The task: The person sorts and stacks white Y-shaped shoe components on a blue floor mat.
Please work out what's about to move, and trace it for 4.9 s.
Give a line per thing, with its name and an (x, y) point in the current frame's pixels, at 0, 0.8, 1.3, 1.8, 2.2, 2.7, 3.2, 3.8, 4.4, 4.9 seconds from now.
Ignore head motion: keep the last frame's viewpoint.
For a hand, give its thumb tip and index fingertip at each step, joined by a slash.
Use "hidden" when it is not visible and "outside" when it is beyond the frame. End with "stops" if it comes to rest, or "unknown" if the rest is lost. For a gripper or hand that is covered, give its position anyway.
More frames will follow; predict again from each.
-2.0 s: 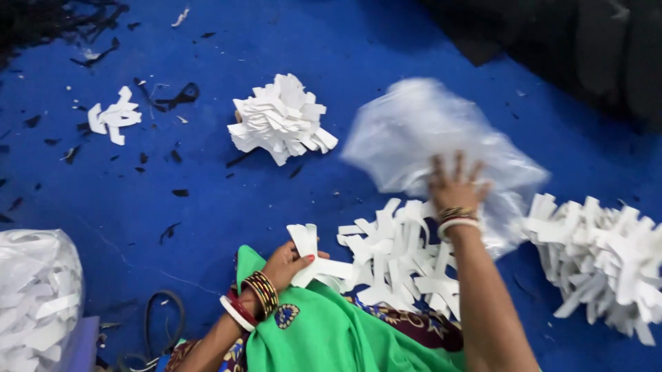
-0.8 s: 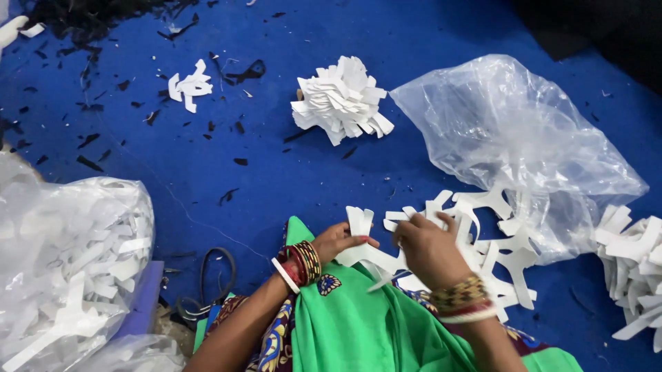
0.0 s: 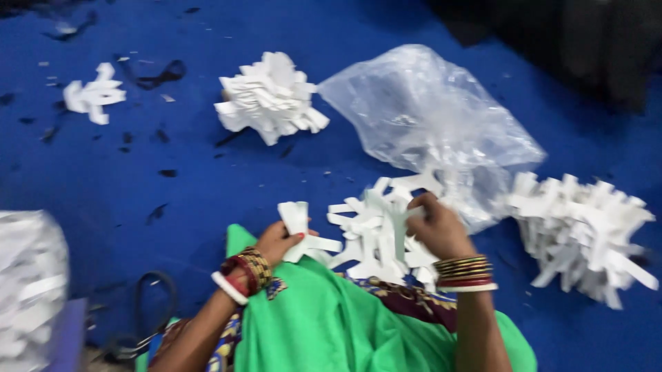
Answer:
white Y-shaped piece: (398, 215) (465, 214) (458, 200) (407, 216) (584, 197) (575, 215) (575, 215) (575, 215) hidden hidden
white Y-shaped piece: hidden hidden hidden hidden hidden (424, 253) (416, 253) (429, 224) (582, 211) (582, 211)
right hand: (413, 219)/(412, 207) (461, 235)/(471, 224) (452, 217)/(461, 220) (408, 224)/(412, 207) (566, 215)/(596, 210) (411, 255)/(437, 253) (420, 246)/(428, 244) (432, 230)/(434, 211) (643, 241)/outside (436, 258)/(439, 250)

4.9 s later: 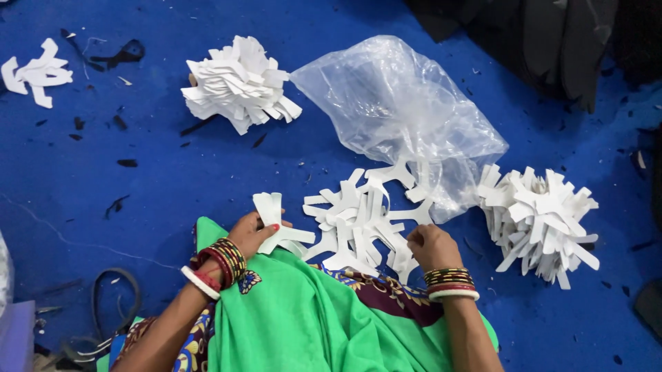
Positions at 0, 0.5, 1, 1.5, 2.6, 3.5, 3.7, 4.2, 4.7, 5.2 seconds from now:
small stack of white Y-shaped pieces: (277, 230) (282, 223) (282, 219) (285, 221) (287, 220) (277, 219) (283, 217) (276, 210) (284, 219) (279, 220)
white Y-shaped piece: (405, 255) (402, 245) (290, 223) (288, 223) hidden hidden hidden hidden hidden hidden
white Y-shaped piece: hidden hidden hidden (374, 224) (361, 201) (422, 212) (388, 216) (278, 206) (285, 220) hidden
white Y-shaped piece: hidden hidden hidden hidden hidden hidden hidden hidden (378, 184) (406, 201)
left hand: (277, 227)/(284, 213) (280, 221)/(286, 208) (278, 204)/(290, 205) (282, 216)/(288, 208) (285, 217)/(291, 209) (275, 216)/(282, 209) (281, 213)/(289, 207) (281, 204)/(290, 207) (282, 210)/(288, 205) (279, 212)/(286, 210)
right hand: (408, 247)/(412, 239) (413, 243)/(411, 235) (303, 230)/(299, 217) (379, 231)/(389, 220) (368, 201)/(380, 201) (442, 218)/(446, 215) (403, 215)/(404, 210) (294, 212)/(297, 202) (363, 186)/(388, 185) (397, 201)/(400, 199)

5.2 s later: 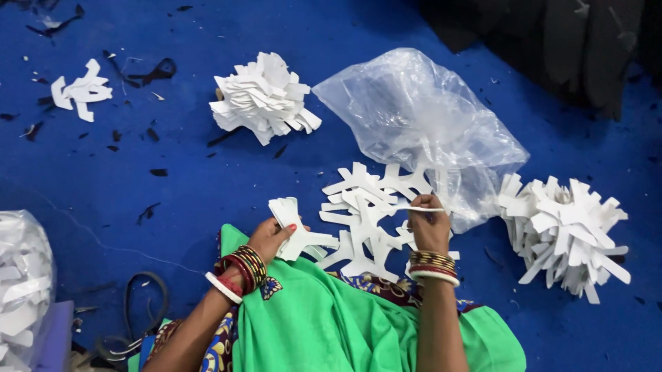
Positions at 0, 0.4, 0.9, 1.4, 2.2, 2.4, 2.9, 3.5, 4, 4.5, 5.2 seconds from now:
white Y-shaped piece: (417, 209) (399, 221) (564, 213) (563, 224) stops
white Y-shaped piece: hidden hidden hidden (375, 206) (372, 203) (375, 208) (346, 215) (315, 224) (312, 230) (305, 233) (290, 234)
right hand: (412, 209)/(415, 207) (424, 225)/(412, 214) (556, 225)/(558, 223) (384, 195)/(386, 187) (377, 218)/(379, 213) (382, 214)/(390, 216) (361, 221)/(361, 217) (355, 221)/(355, 218) (319, 240)/(328, 228) (317, 242)/(314, 237) (396, 197)/(406, 181)

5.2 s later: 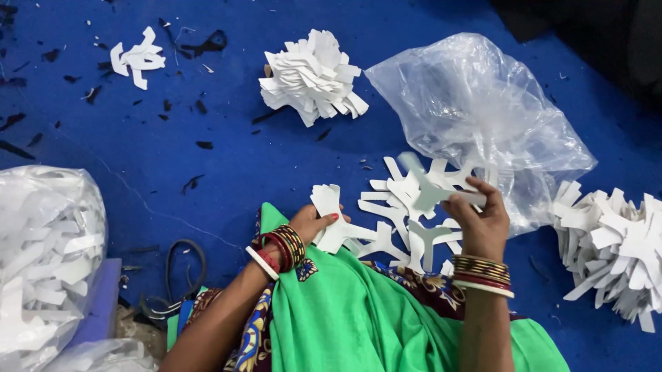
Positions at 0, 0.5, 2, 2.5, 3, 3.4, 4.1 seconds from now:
white Y-shaped piece: (432, 193) (347, 215) (346, 224) hidden hidden hidden hidden
white Y-shaped piece: hidden hidden (414, 202) (422, 222) (432, 210) (494, 205) outside
left hand: (337, 216)/(343, 209) (327, 191)/(350, 203) (341, 212)/(352, 212) (337, 215)/(347, 211) (338, 205)/(349, 208) (321, 188)/(343, 195) (300, 177)/(335, 184)
right hand: (450, 199)/(462, 184) (379, 222)/(381, 216) (420, 216)/(419, 194) (429, 230)/(437, 216) (438, 228)/(437, 226) (499, 225)/(498, 221) (413, 258)/(430, 259)

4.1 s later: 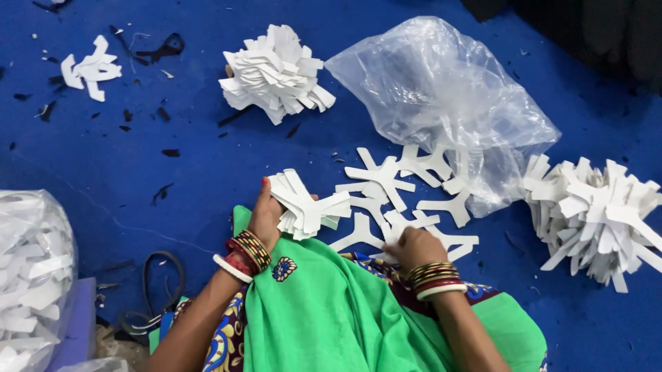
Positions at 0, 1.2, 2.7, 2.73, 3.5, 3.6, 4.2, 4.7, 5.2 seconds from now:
white Y-shaped piece: (401, 226) (438, 194) (601, 200) stops
white Y-shaped piece: hidden hidden (389, 211) (389, 210) (407, 216) (408, 216) (307, 217) (315, 216) hidden
white Y-shaped piece: hidden hidden hidden hidden hidden hidden (397, 228) (403, 227) (444, 221)
left hand: (264, 177)/(303, 179) (272, 183)/(309, 188) (271, 182)/(303, 188) (271, 182)/(303, 188) (272, 183)/(305, 187) (273, 184)/(306, 188) (268, 184)/(308, 191) (306, 207)/(319, 204) (304, 209)/(317, 206)
right hand: (389, 245)/(406, 243) (459, 213)/(460, 191) (390, 229)/(399, 218) (391, 227)/(399, 219) (419, 221)/(429, 222) (406, 233)/(423, 233) (337, 224)/(336, 220) (408, 237)/(421, 243) (435, 235)/(445, 228)

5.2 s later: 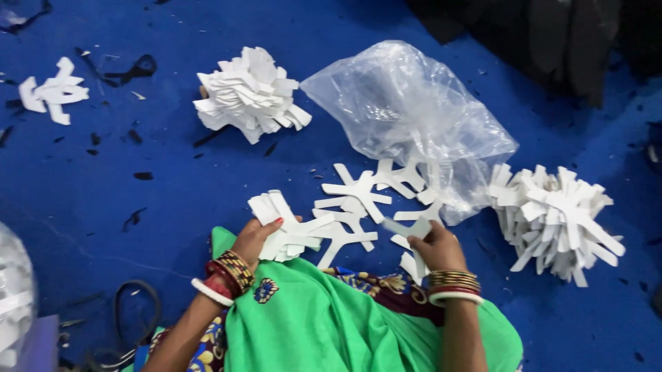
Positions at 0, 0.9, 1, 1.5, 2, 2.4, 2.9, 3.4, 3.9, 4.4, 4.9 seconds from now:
small stack of white Y-shaped pieces: (283, 229) (278, 229) (273, 226) (265, 215) (273, 217) (269, 216) (270, 220) (277, 224) (278, 233) (274, 231) (268, 227)
white Y-shaped piece: (419, 229) (567, 203) (568, 214) (568, 214) (568, 214) (568, 214) (568, 214) (568, 214) (568, 214) hidden hidden
white Y-shaped piece: (340, 238) (340, 238) (340, 238) (334, 242) (346, 221) (350, 231) (281, 220) (276, 225) hidden hidden hidden
white Y-shaped piece: (359, 189) (359, 189) (359, 189) (359, 189) (359, 189) (359, 189) (359, 189) (363, 191) (402, 213) (549, 204) (553, 214)
left hand: (281, 221)/(294, 217) (274, 221)/(288, 218) (270, 218)/(283, 213) (258, 208)/(269, 201) (267, 208)/(279, 203) (266, 208)/(278, 203) (255, 202)/(280, 203) (275, 219)/(285, 212) (279, 225)/(287, 221) (273, 223)/(282, 220) (267, 221)/(275, 215)
right hand: (411, 241)/(420, 234) (580, 223)/(572, 221) (541, 226)/(535, 228) (328, 243)/(342, 225) (353, 234)/(356, 228) (356, 241)/(361, 224) (301, 231)/(299, 216) (366, 198)/(370, 190) (396, 203)/(402, 202) (552, 211)/(561, 210) (537, 227)/(559, 222)

